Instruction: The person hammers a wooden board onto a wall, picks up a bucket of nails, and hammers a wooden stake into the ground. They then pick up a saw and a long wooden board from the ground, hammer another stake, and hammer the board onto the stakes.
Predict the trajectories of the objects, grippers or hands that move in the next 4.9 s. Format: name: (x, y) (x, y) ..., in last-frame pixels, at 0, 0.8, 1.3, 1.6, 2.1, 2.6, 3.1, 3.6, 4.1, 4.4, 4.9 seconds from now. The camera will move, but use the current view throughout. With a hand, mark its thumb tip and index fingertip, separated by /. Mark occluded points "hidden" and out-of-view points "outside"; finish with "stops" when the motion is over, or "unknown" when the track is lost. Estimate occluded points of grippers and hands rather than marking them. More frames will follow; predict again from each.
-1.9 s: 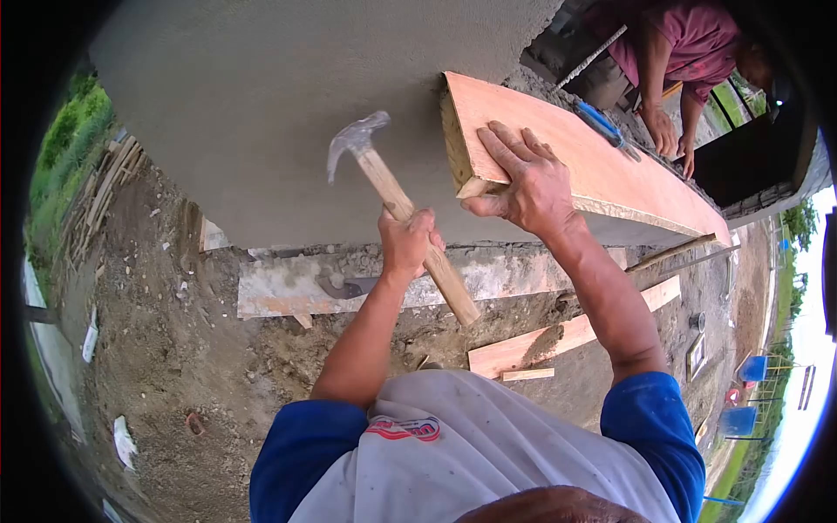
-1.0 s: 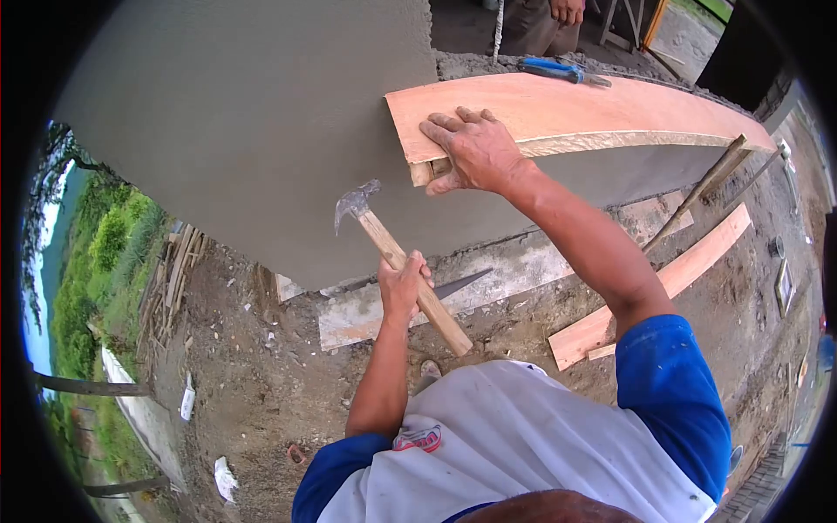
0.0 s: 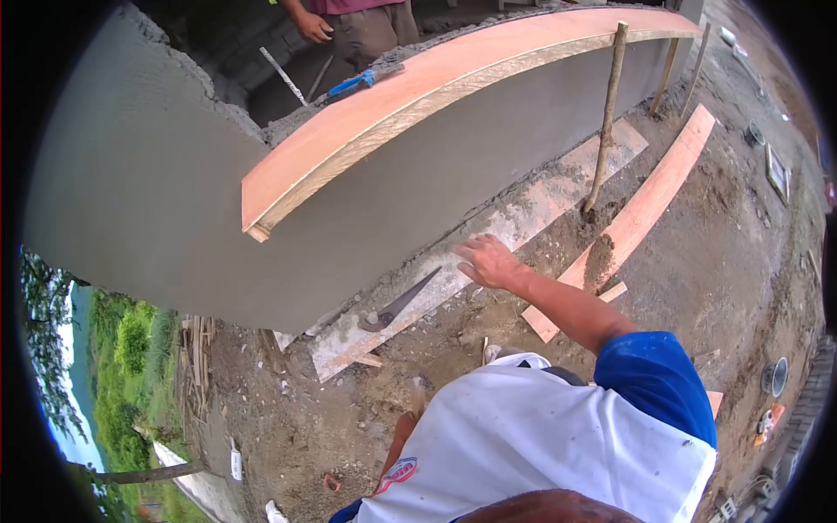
claw hammer with wooden handle: (386, 364) (487, 393) (581, 347) (659, 253) (715, 146) (745, 107) (754, 97) (737, 76) (746, 95) (752, 106) (786, 174)
left hand: (425, 420)/(413, 420) (490, 414)/(472, 410) (577, 359)/(560, 360) (630, 313)/(618, 312) (720, 154)/(711, 150) (750, 116)/(747, 115) (759, 101)/(755, 99) (743, 79)/(738, 79) (753, 95)/(749, 96) (759, 108)/(757, 110) (792, 175)/(793, 183)
right hand: (462, 268)/(456, 247) (626, 395)/(624, 392) (719, 326)/(717, 322) (727, 314)/(723, 310) (763, 219)/(761, 220) (772, 187)/(770, 189) (760, 94)/(754, 96) (751, 101)/(748, 102) (740, 94)/(737, 95) (742, 109)/(740, 111) (752, 87)/(747, 86)

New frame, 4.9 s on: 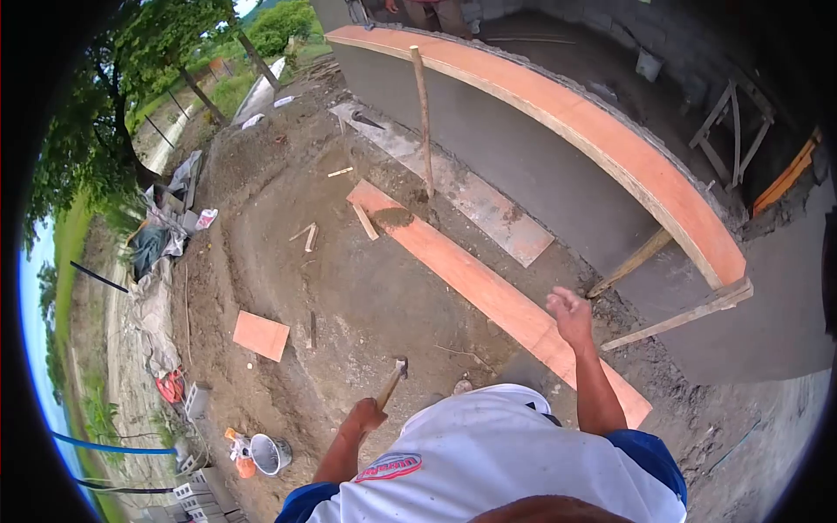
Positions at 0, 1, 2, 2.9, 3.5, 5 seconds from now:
claw hammer with wooden handle: (388, 390) hidden (248, 213) (248, 243) (244, 196) (308, 45)
yellow pencil: hidden hidden (285, 190) (252, 140) (227, 97) hidden
left hand: (386, 415)/(376, 412) (297, 288)/(294, 296) (246, 215)/(241, 218) (244, 240)/(244, 241) (240, 200)/(242, 201) (304, 51)/(305, 51)
right hand: (556, 305)/(559, 296) (237, 74)/(231, 38) (348, 192)/(353, 193) (313, 251)/(316, 253) (224, 83)/(226, 82) (335, 32)/(344, 28)

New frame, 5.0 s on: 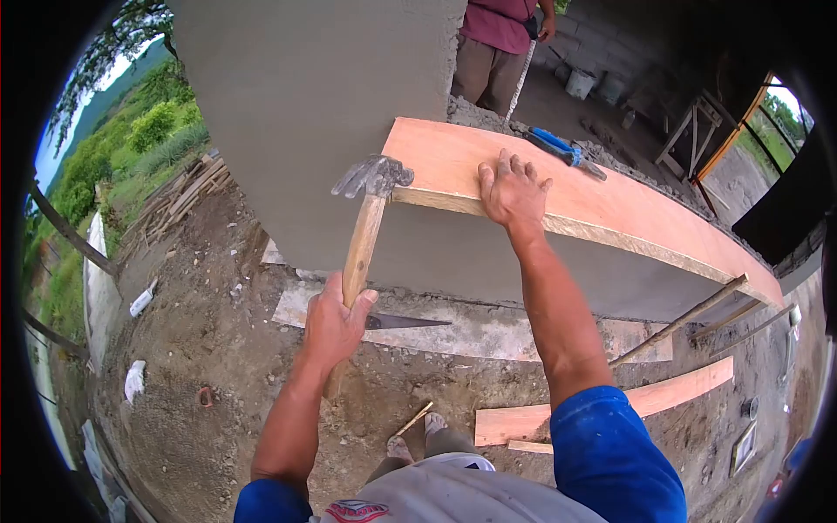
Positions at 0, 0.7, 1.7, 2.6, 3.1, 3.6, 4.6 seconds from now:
claw hammer with wooden handle: (361, 251) (383, 211) (370, 277) (388, 227) (392, 238) (508, 222) (720, 242)
left hand: (372, 292)/(354, 285) (387, 238)/(369, 236) (379, 307)/(365, 296) (380, 271)/(367, 250) (394, 272)/(382, 245) (498, 250)/(494, 215) (719, 251)/(713, 244)
right hand: (485, 169)/(510, 152) (476, 181)/(500, 158) (473, 208)/(457, 171) (490, 211)/(476, 171) (594, 243)/(631, 212) (599, 249)/(631, 220) (693, 273)/(715, 264)

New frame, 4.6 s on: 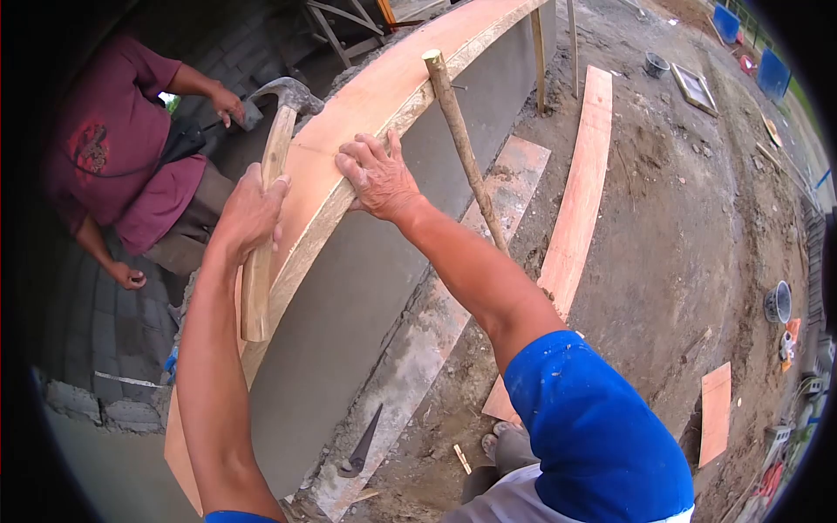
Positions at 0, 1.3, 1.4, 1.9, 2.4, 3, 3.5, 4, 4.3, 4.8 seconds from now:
claw hammer with wooden handle: (271, 177) (383, 159) (459, 173) (506, 93) (502, 87) (465, 66) (359, 70) (384, 70) (379, 130) (575, 330)
left hand: (282, 186)/(274, 192) (427, 168)/(413, 193) (491, 162)/(470, 186) (500, 78)/(507, 95) (502, 71)/(500, 87) (513, 74)/(503, 87) (329, 84)/(314, 86) (339, 81)/(336, 78) (424, 159)/(404, 165) (617, 337)/(607, 349)
right hand: (349, 205)/(339, 160) (453, 63)/(439, 51) (453, 64)/(439, 51) (447, 67)/(426, 57) (448, 75)/(414, 56) (449, 70)/(418, 53) (445, 67)/(419, 51) (442, 80)/(418, 65) (448, 83)/(421, 63) (454, 80)/(424, 57)

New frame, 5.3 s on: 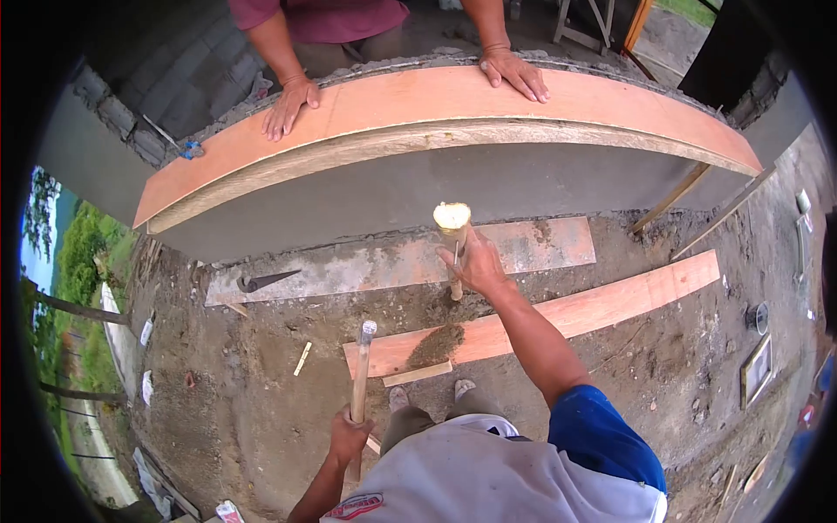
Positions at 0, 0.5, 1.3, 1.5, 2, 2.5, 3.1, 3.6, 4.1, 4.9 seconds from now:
claw hammer with wooden handle: (360, 386) (354, 365) (355, 318) (386, 267) (436, 311) (424, 301) (401, 307) (457, 289) (471, 318) (357, 415)
round wooden stake: (454, 248) (443, 184) (455, 211) (452, 220) (446, 207) (453, 205) (417, 234) (498, 218) (503, 232) (484, 232)
left hand: (374, 422)/(364, 419) (377, 408)/(366, 404) (370, 355)/(364, 338) (394, 291)/(391, 288) (437, 270)/(439, 290) (421, 279)/(440, 283) (384, 388)/(368, 364) (435, 353)/(427, 335) (437, 364)/(434, 349) (319, 447)/(321, 439)
right hand: (447, 252)/(459, 222) (437, 166)/(460, 153) (439, 191)/(442, 170) (430, 183)/(439, 157) (409, 148)/(411, 159) (422, 147)/(419, 155) (426, 166)/(415, 160) (517, 149)/(506, 145) (536, 158)/(526, 155) (541, 467)/(552, 465)

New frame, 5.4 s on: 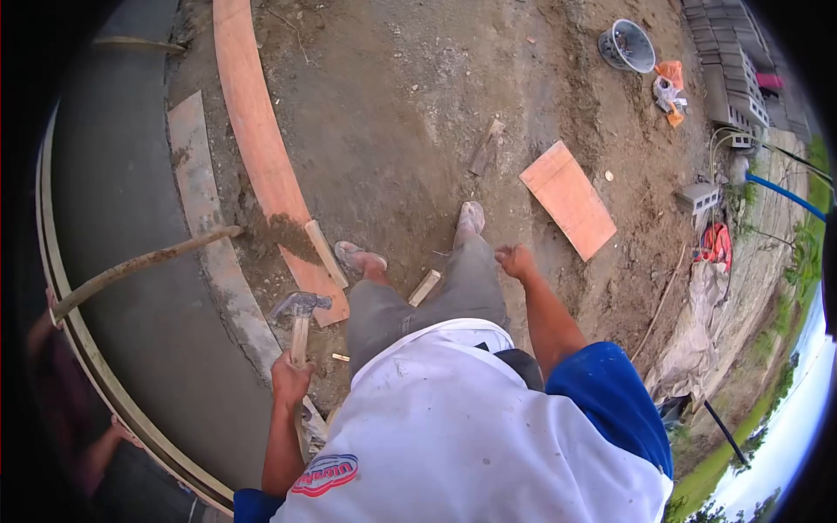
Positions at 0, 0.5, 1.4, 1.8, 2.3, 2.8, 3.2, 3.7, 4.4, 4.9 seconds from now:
claw hammer with wooden handle: (299, 346) (397, 306) (358, 217) (479, 104) (471, 127) (451, 194) (431, 221) (423, 229) (418, 231) (386, 276)
gray bucket of nails: (626, 47) (626, 47) (626, 47) (626, 47) (623, 47) (486, 46) (370, 81) stops
metal nail: hidden hidden hidden hidden hidden hidden hidden hidden (385, 82) (305, 157)
left hand: (313, 367)/(305, 357) (390, 333)/(379, 320) (357, 243)/(343, 233) (493, 117)/(480, 115) (486, 131)/(471, 136) (463, 202)/(455, 206) (442, 221)/(440, 228) (432, 231)/(433, 236) (428, 234)/(428, 239) (401, 285)/(401, 287)
right hand: (497, 255)/(501, 251) (548, 270)/(548, 274) (617, 161)/(618, 164) (626, 49)/(617, 58) (620, 57)/(617, 57) (517, 57)/(517, 61) (403, 74)/(406, 76) (383, 91)/(389, 86) (377, 81)/(381, 85) (301, 154)/(298, 155)

